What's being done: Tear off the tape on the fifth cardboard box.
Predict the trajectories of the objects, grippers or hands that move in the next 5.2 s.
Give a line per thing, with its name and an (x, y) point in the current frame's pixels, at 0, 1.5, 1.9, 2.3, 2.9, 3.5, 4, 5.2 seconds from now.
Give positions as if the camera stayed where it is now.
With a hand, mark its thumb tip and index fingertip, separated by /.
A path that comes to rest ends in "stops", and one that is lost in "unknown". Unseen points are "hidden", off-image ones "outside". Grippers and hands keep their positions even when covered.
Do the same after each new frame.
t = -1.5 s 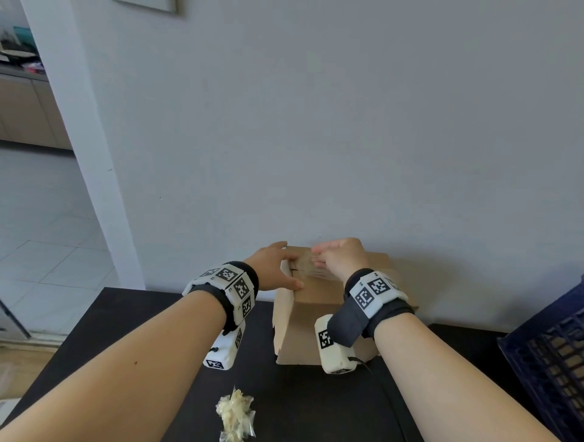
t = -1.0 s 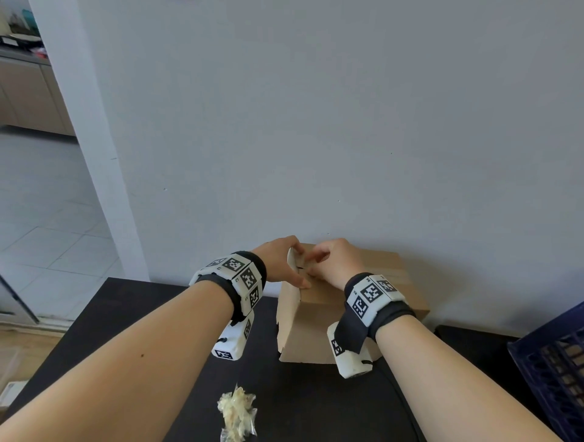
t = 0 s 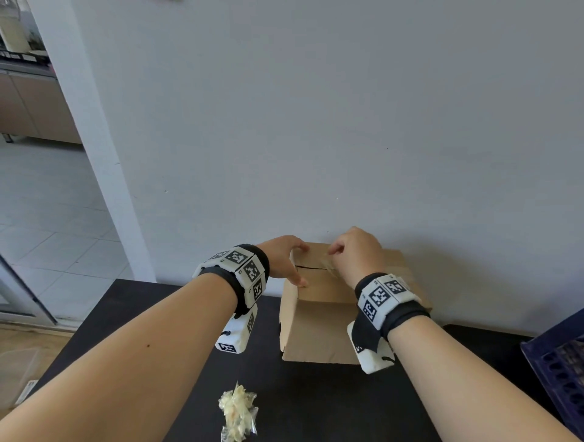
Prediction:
brown cardboard box: (338, 303) (339, 307) (340, 306) (339, 305) (332, 313) (351, 310) (351, 310) (360, 310)
strip of clear packing tape: (327, 263) (322, 273) (365, 265) (353, 272) (345, 268) (393, 269) (387, 274) (416, 272)
left hand: (306, 282)/(306, 244) (318, 298)/(310, 257) (318, 294)/(310, 251) (318, 294)/(309, 249) (348, 294)/(333, 246) (358, 299)/(342, 244) (365, 300)/(344, 244) (403, 309)/(385, 252)
right hand: (337, 248)/(326, 252) (321, 272)/(316, 270) (386, 247)/(372, 251) (345, 266)/(346, 266) (348, 267)/(341, 262) (407, 256)/(405, 254) (387, 266)/(379, 266) (434, 263)/(430, 259)

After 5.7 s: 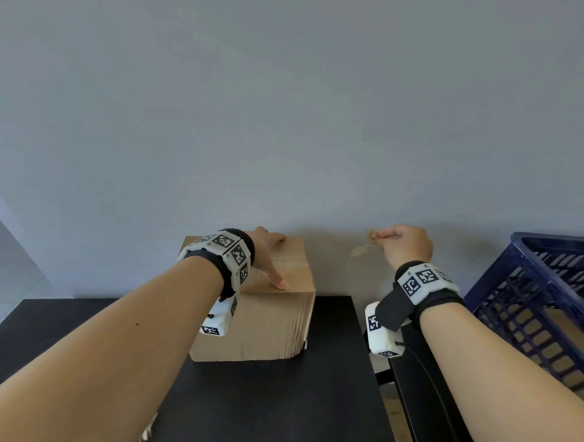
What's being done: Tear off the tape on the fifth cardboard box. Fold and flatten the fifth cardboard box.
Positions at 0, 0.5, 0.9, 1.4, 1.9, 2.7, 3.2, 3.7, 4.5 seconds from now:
strip of clear packing tape: (364, 246) (309, 208) (197, 226) (119, 365) (126, 421) hidden hidden hidden hidden
crumpled wad of tape: (149, 428) (149, 428) (149, 428) (149, 428) (149, 428) (155, 392) (118, 402) stops
left hand: (286, 290)/(282, 236) (287, 250)/(287, 216) (183, 259)/(186, 242) (101, 376)/(108, 355) (104, 394)/(108, 385) (83, 374)/(88, 369) (61, 334)/(74, 325) (151, 250)/(154, 244) (225, 263)/(212, 240)
right hand: (372, 234)/(370, 234) (316, 204)/(320, 198) (202, 229)/(201, 226) (119, 356)/(115, 360) (128, 410)/(135, 409) (117, 390)/(125, 388) (79, 369)/(104, 344) (169, 252)/(159, 252) (305, 242)/(318, 253)

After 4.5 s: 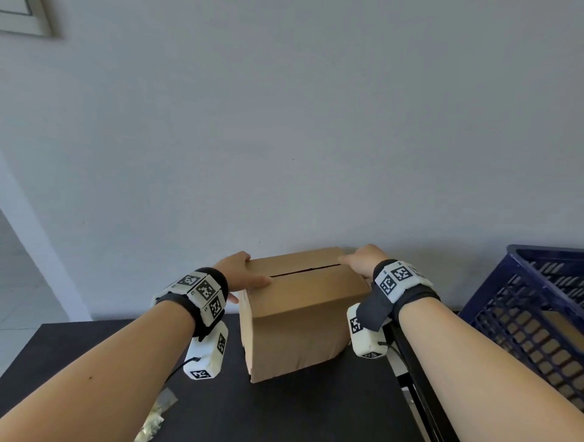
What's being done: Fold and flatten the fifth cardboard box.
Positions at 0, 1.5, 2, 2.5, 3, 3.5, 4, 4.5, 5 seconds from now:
brown cardboard box: (301, 310) (299, 305) (304, 312) (304, 310) (312, 309) (333, 307) (334, 312) (332, 307) (328, 326)
left hand: (270, 280)/(249, 259) (270, 245)/(255, 268) (274, 252)/(251, 275) (271, 256)/(257, 262) (278, 305)/(251, 231) (276, 288)/(274, 262) (284, 284)/(274, 252) (284, 300)/(300, 266) (321, 309)/(335, 286)
right hand: (338, 259)/(352, 268) (373, 310)/(370, 279) (342, 303)/(371, 309) (372, 306)/(376, 303) (383, 307)/(394, 290) (404, 303)/(403, 303) (415, 303)/(410, 310) (408, 281)/(398, 288) (384, 302)/(359, 297)

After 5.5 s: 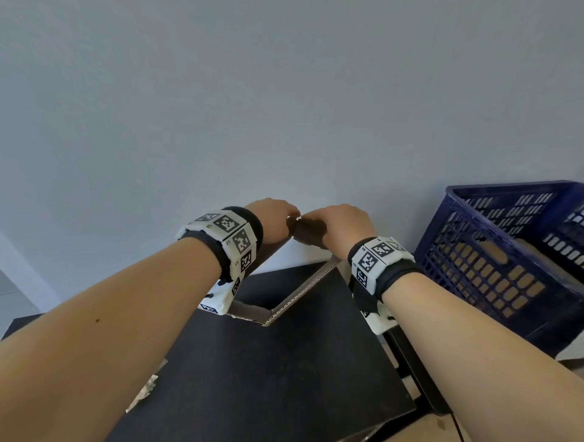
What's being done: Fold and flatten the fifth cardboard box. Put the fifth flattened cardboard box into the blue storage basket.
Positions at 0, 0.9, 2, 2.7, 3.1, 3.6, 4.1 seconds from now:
brown cardboard box: (285, 272) (285, 314) (283, 327) (289, 326) (300, 321) (360, 264) (531, 161)
left hand: (286, 224)/(300, 218) (291, 317)/(288, 293) (281, 330)/(278, 308) (235, 312)/(212, 315) (243, 291)/(243, 310) (278, 241)/(274, 267) (471, 137)/(456, 160)
right hand: (316, 224)/(302, 221) (328, 341)/(308, 303) (317, 334)/(301, 322) (356, 317)/(356, 318) (368, 322)/(374, 315) (446, 265)/(453, 262) outside

